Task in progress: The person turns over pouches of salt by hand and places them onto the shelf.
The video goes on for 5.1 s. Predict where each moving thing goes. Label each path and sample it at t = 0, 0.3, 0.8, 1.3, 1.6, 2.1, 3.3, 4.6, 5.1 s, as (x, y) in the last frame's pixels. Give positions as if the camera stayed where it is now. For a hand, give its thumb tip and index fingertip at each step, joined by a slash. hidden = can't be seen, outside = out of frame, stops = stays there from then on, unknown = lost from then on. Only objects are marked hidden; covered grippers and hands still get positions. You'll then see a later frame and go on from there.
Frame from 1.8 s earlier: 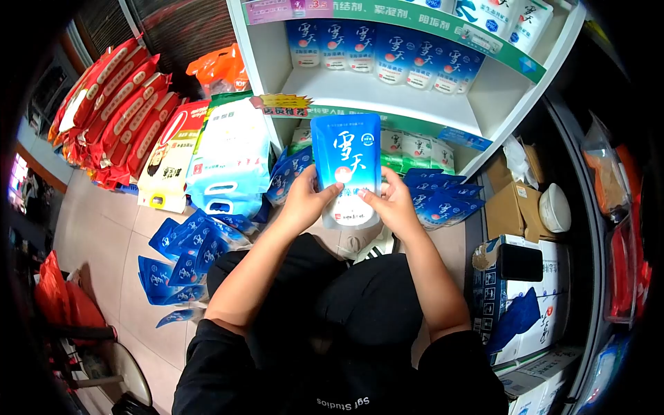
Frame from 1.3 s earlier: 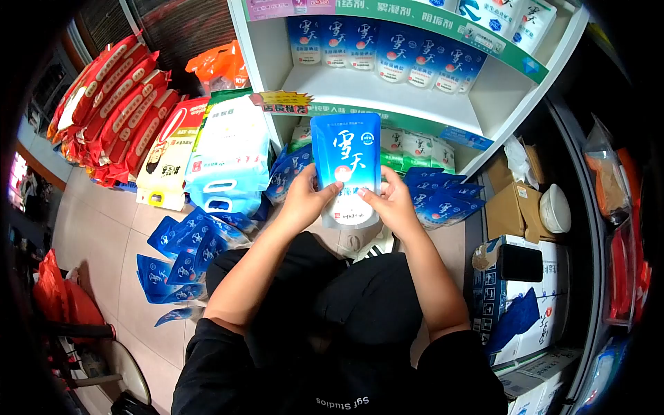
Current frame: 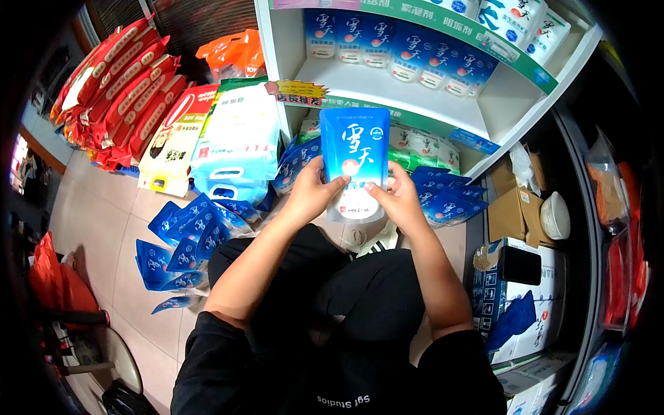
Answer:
blue and white salt pouch: (355, 164) (362, 160) (373, 151) (382, 120) (387, 95) (389, 62) (379, 47) (379, 44) (378, 50)
left hand: (347, 178)/(340, 163) (353, 174)/(346, 160) (361, 158)/(359, 153) (376, 119)/(374, 117) (383, 92)/(380, 95) (383, 62)/(378, 60) (371, 52)/(362, 48) (374, 49)/(373, 63) (380, 79)/(382, 83)
right hand: (368, 186)/(374, 165) (374, 181)/(381, 163) (387, 169)/(393, 153) (403, 132)/(404, 121) (409, 107)/(411, 97) (404, 76)/(412, 68) (389, 62)/(402, 62) (374, 73)/(381, 64) (381, 85)/(384, 84)

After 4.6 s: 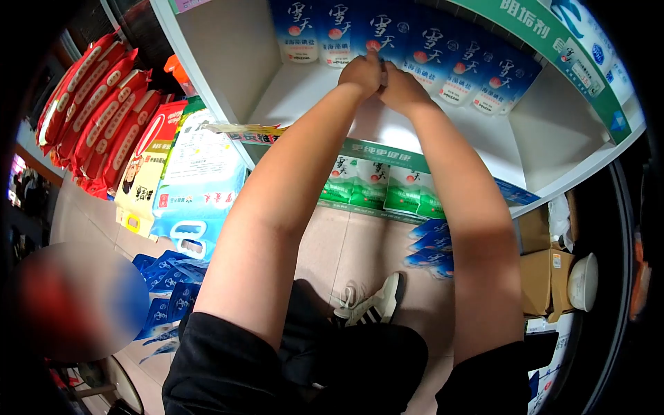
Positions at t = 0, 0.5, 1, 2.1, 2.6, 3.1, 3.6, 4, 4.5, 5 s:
blue and white salt pouch: (380, 39) (363, 69) stops
blue and white salt pouch: (161, 351) (161, 351) (161, 351) (162, 352) (159, 358) (129, 375) (198, 365) (278, 370) (275, 363) (291, 347)
left hand: (371, 48)/(371, 69) (374, 108)/(380, 113) (151, 340)/(163, 347) (154, 359)/(151, 352) (149, 361)/(152, 360) (113, 383)/(115, 379) (149, 355)/(159, 355) (262, 371)/(265, 355) (246, 358)/(262, 351) (269, 336)/(294, 344)
right hand: (372, 84)/(383, 69) (378, 118)/(384, 114) (263, 308)/(268, 308) (159, 356)/(158, 344) (150, 354)/(152, 349) (121, 368)/(127, 364) (214, 412)/(212, 386) (279, 403)/(281, 390) (281, 402)/(281, 386) (282, 385)/(292, 366)

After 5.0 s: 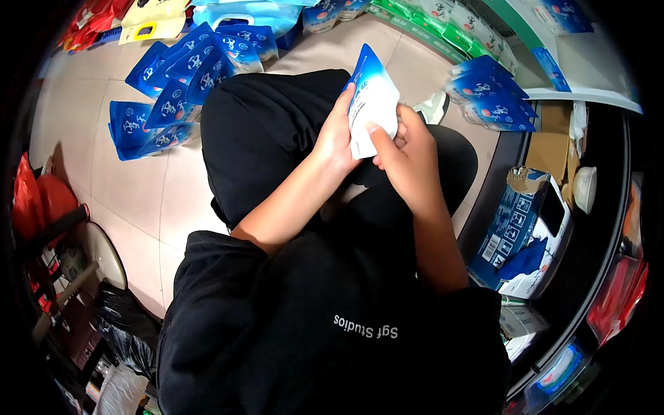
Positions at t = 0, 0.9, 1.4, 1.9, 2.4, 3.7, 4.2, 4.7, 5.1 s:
blue and white salt pouch: (371, 102) (387, 77) (370, 21) outside outside (343, 37) (545, 16) (439, 52) (371, 132)
left hand: (350, 84)/(381, 94) (366, 71)/(387, 83) (345, 19)/(373, 26) outside outside (322, 47)/(320, 41) (418, 56)/outside (387, 45)/(371, 36) (370, 124)/(350, 120)
right hand: (374, 130)/(381, 113) (376, 116)/(393, 98) (381, 75)/(393, 58) outside (379, 18)/(374, 14) (400, 194)/(407, 196) outside/(472, 403) (412, 71)/(402, 57) (381, 128)/(370, 127)

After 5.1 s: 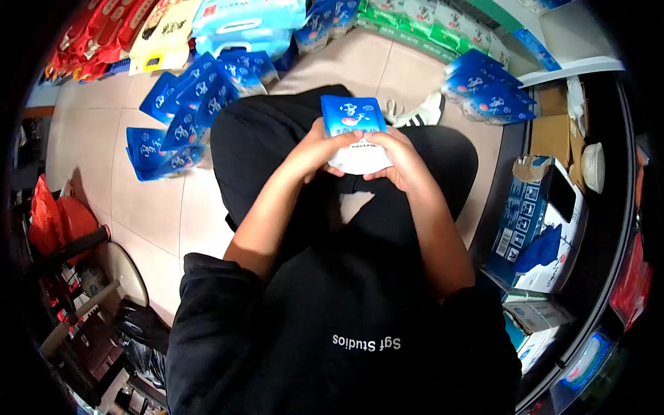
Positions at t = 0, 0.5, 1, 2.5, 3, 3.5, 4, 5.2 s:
blue and white salt pouch: (355, 133) (347, 134) (350, 128) (335, 135) (347, 135) (361, 132) (376, 124) (411, 67)
left hand: (361, 129)/(345, 128) (351, 155)/(332, 125) (350, 163)/(329, 117) (287, 120)/(339, 123) unknown
right hand: (372, 131)/(364, 132) (355, 165)/(351, 155) (365, 142)/(357, 130) (379, 133)/(362, 132) (382, 128)/(357, 126) (398, 130)/(372, 121) (413, 126)/(383, 116) (427, 110)/(401, 85)

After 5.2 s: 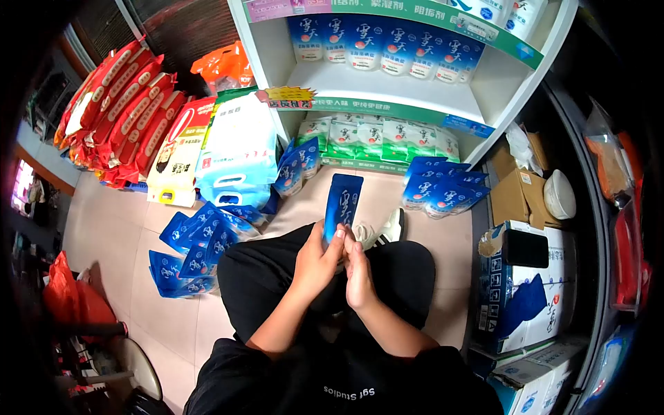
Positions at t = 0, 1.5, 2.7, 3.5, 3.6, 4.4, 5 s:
blue and white salt pouch: (341, 213) (335, 45) (332, 43) (332, 42) (331, 41) (356, 51) (356, 51)
left hand: (341, 234)/(331, 224) (323, 43)/(317, 45) (317, 43)/(320, 40) (321, 42)/(322, 40) (320, 41)/(322, 40) (176, 216)/(178, 235) (210, 255)/(201, 249)
right hand: (357, 244)/(339, 227) (348, 48)/(357, 43) (345, 45)/(356, 43) (345, 49)/(351, 52) (345, 49)/(351, 52) (330, 180)/(332, 184) (262, 237)/(260, 236)

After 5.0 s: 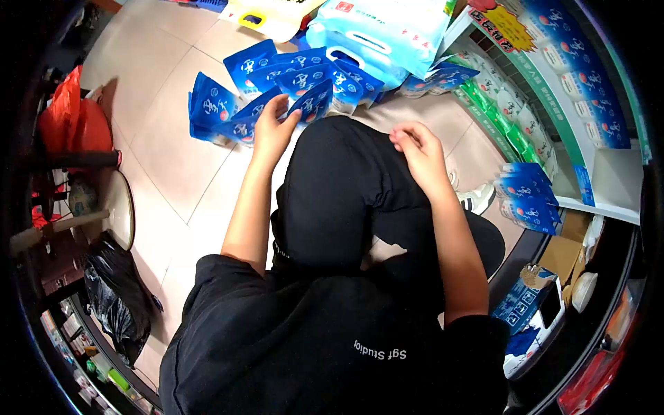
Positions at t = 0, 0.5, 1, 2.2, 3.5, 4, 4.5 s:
blue and white salt pouch: (312, 102) (309, 103) (287, 73) (472, 213) (462, 213) (464, 205) (473, 221)
left hand: (297, 112)/(285, 97) (298, 110)/(298, 105) (264, 79)/(262, 70) (439, 187)/(459, 194) (459, 201)/(464, 207) (472, 212)/(470, 198) (476, 233)/(474, 211)
right hand: (399, 134)/(395, 131) (349, 103)/(344, 100) (366, 98)/(363, 86) (488, 221)/(492, 220) (472, 246)/(479, 230) (469, 252)/(470, 231) (453, 258)/(458, 232)

